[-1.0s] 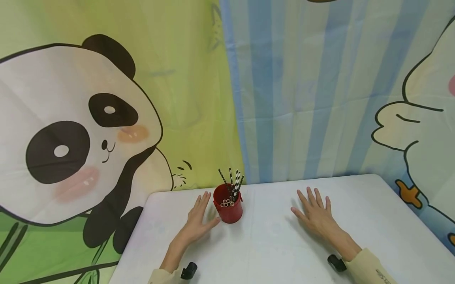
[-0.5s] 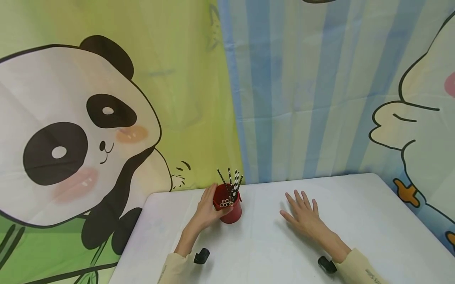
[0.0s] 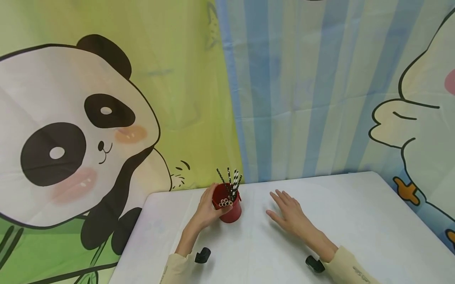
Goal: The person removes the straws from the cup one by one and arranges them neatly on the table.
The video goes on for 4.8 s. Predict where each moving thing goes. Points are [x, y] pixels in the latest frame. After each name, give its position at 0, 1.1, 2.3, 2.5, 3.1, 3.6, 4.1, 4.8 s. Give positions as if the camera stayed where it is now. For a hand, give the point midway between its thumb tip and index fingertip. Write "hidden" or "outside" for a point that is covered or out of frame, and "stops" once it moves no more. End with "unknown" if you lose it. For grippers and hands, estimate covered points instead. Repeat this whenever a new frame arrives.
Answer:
orange and white striped straw: [230, 203] [230, 203] [232, 201] [233, 199] [233, 197] [235, 197] [236, 197] [252, 193]
right hand: [268, 204] [231, 206] [230, 205] [231, 203] [231, 201] [233, 200] [236, 200] [250, 194]

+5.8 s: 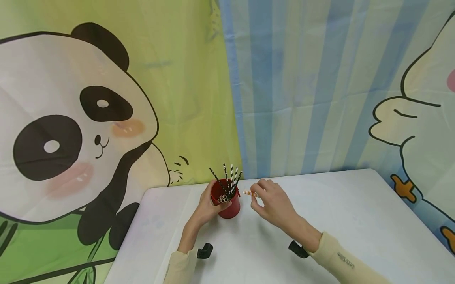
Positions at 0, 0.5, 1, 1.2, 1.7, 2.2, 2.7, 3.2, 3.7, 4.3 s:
orange and white striped straw: [262, 196] [267, 200] stops

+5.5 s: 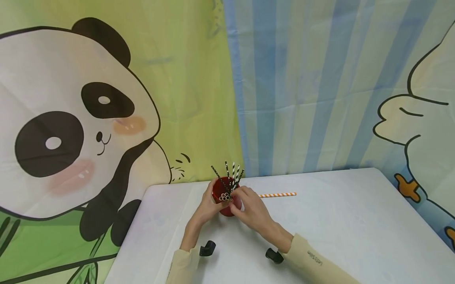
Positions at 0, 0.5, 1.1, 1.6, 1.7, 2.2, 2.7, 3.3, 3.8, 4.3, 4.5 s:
yellow straw: [227, 195] [227, 195] [226, 195] [228, 195] [228, 195] [227, 195] [228, 193] [230, 191] [232, 191] [236, 188] [238, 188]
right hand: [229, 202] [228, 202] [226, 200] [227, 200] [227, 200] [226, 199] [227, 198] [228, 196] [230, 194] [237, 189] [239, 189]

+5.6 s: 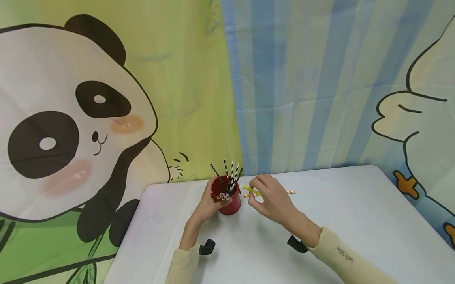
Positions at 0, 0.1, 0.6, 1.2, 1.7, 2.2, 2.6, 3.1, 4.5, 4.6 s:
yellow straw: [259, 194] [261, 194] [268, 195] [270, 197] [271, 199] stops
right hand: [251, 193] [252, 193] [252, 195] [255, 196] [255, 199] [255, 200] [256, 200] [254, 199] [236, 199] [234, 200]

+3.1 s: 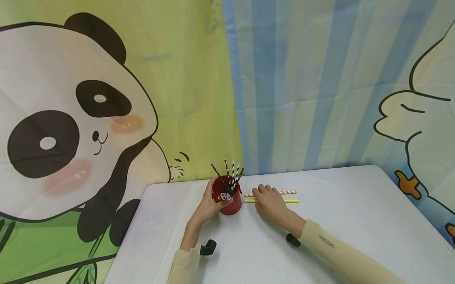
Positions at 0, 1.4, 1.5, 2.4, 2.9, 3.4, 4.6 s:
right hand: [255, 199] [237, 199] [235, 200] [227, 200] stops

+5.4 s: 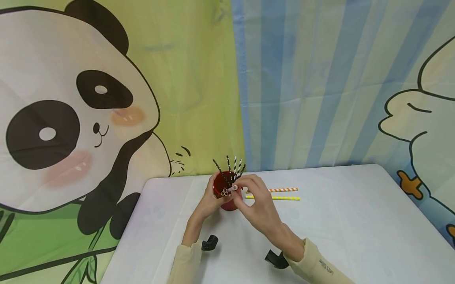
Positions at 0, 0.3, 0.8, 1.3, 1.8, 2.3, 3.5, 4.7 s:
lavender straw: [233, 188] [237, 186] [245, 185] [257, 189] [261, 196] [267, 201] [273, 204] [273, 204]
right hand: [232, 191] [234, 189] [244, 188] [247, 189] [251, 196] [252, 200] [257, 203] [254, 204]

